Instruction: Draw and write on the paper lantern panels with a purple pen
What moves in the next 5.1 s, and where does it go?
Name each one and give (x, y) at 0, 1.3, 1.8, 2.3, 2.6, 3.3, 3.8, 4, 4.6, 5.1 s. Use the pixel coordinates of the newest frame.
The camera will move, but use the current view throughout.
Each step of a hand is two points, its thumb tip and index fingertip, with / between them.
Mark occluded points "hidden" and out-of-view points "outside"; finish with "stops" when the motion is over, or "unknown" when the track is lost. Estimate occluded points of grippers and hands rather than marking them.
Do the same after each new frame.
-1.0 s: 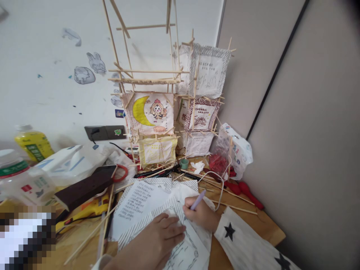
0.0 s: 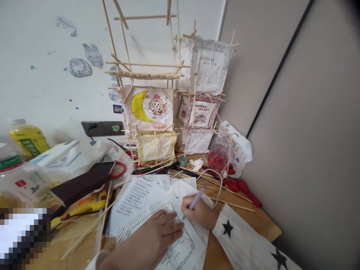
purple pen: (196, 200) (197, 198) (195, 202) (196, 200) (196, 199) (196, 200) (197, 199) (196, 200) (196, 199) (201, 193)
paper panel with striped border and mountain drawing: (163, 241) (159, 235) (159, 235) (159, 235) (160, 234) (160, 235) (160, 235) (160, 235) (159, 235) (158, 239)
left hand: (170, 242)/(189, 235) (176, 240)/(187, 236) (175, 241)/(184, 239) (177, 241)/(184, 239) (177, 241)/(184, 239) (176, 240)/(183, 239) (176, 240)/(184, 238) (177, 241)/(185, 240) (177, 240)/(185, 239) (176, 247)/(190, 262)
right hand: (183, 208)/(192, 211) (184, 204)/(193, 207) (181, 207)/(191, 211) (182, 203)/(192, 207) (182, 201)/(192, 205) (182, 208)/(191, 211) (183, 206)/(192, 209) (183, 205)/(193, 209) (183, 203)/(192, 207) (184, 195)/(186, 199)

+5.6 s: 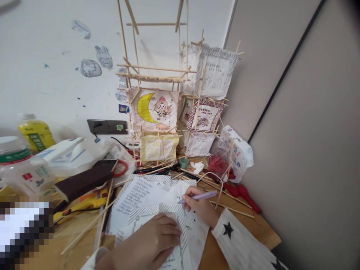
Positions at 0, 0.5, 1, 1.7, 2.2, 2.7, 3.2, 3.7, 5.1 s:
left hand: (179, 246)/(189, 253) (178, 258)/(186, 246) outside/(184, 240) outside/(183, 241) outside/(183, 242) outside/(184, 244) outside/(184, 243) outside/(183, 243) outside/(186, 242)
right hand: (183, 197)/(186, 202) (185, 195)/(190, 204) (183, 198)/(189, 208) (183, 201)/(189, 209) (183, 201)/(190, 209) (182, 201)/(188, 209) stops

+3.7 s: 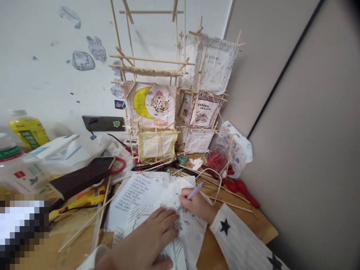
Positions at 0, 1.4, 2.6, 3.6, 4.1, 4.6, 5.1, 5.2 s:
left hand: (171, 266)/(181, 238) (171, 265)/(184, 237) (171, 265)/(185, 237) outside/(188, 235) (171, 269)/(187, 234) (173, 269)/(188, 235) (173, 265)/(186, 230) (173, 265)/(186, 229)

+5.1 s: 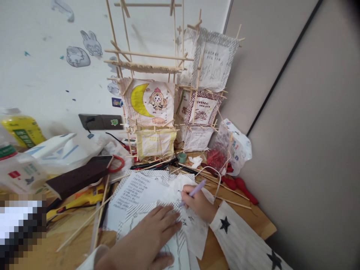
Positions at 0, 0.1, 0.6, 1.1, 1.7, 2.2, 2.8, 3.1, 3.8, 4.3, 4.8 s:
purple pen: (195, 191) (194, 191) (192, 191) (191, 190) (200, 182) (213, 175) (202, 180) (197, 185) (189, 191) stops
paper panel with striped border and mountain drawing: (156, 239) (155, 239) (155, 239) (155, 240) (158, 232) (157, 220) (152, 226) (154, 230) (155, 238) stops
left hand: (172, 262)/(185, 228) (172, 263)/(185, 227) (172, 262)/(184, 228) (172, 262)/(184, 228) (165, 217)/(171, 203) (153, 196)/(149, 202) (157, 203)/(159, 206) (163, 212)/(167, 208) (170, 235)/(181, 228) stops
right hand: (181, 194)/(187, 202) (180, 195)/(186, 203) (180, 197)/(187, 203) (181, 197)/(188, 203) (188, 183)/(190, 191) (203, 169)/(202, 180) (191, 173)/(187, 180) (183, 181)/(183, 190) (175, 194)/(181, 203) stops

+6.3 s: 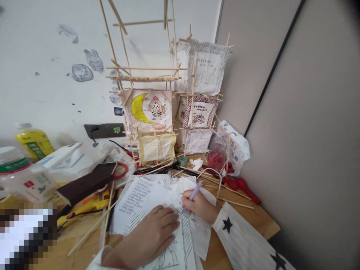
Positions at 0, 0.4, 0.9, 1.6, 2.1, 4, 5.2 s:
right hand: (183, 200)/(187, 208) (182, 201)/(187, 209) (184, 201)/(187, 209) (183, 202)/(189, 210) (185, 204)/(190, 211) (175, 199)/(181, 206) (178, 199)/(184, 206)

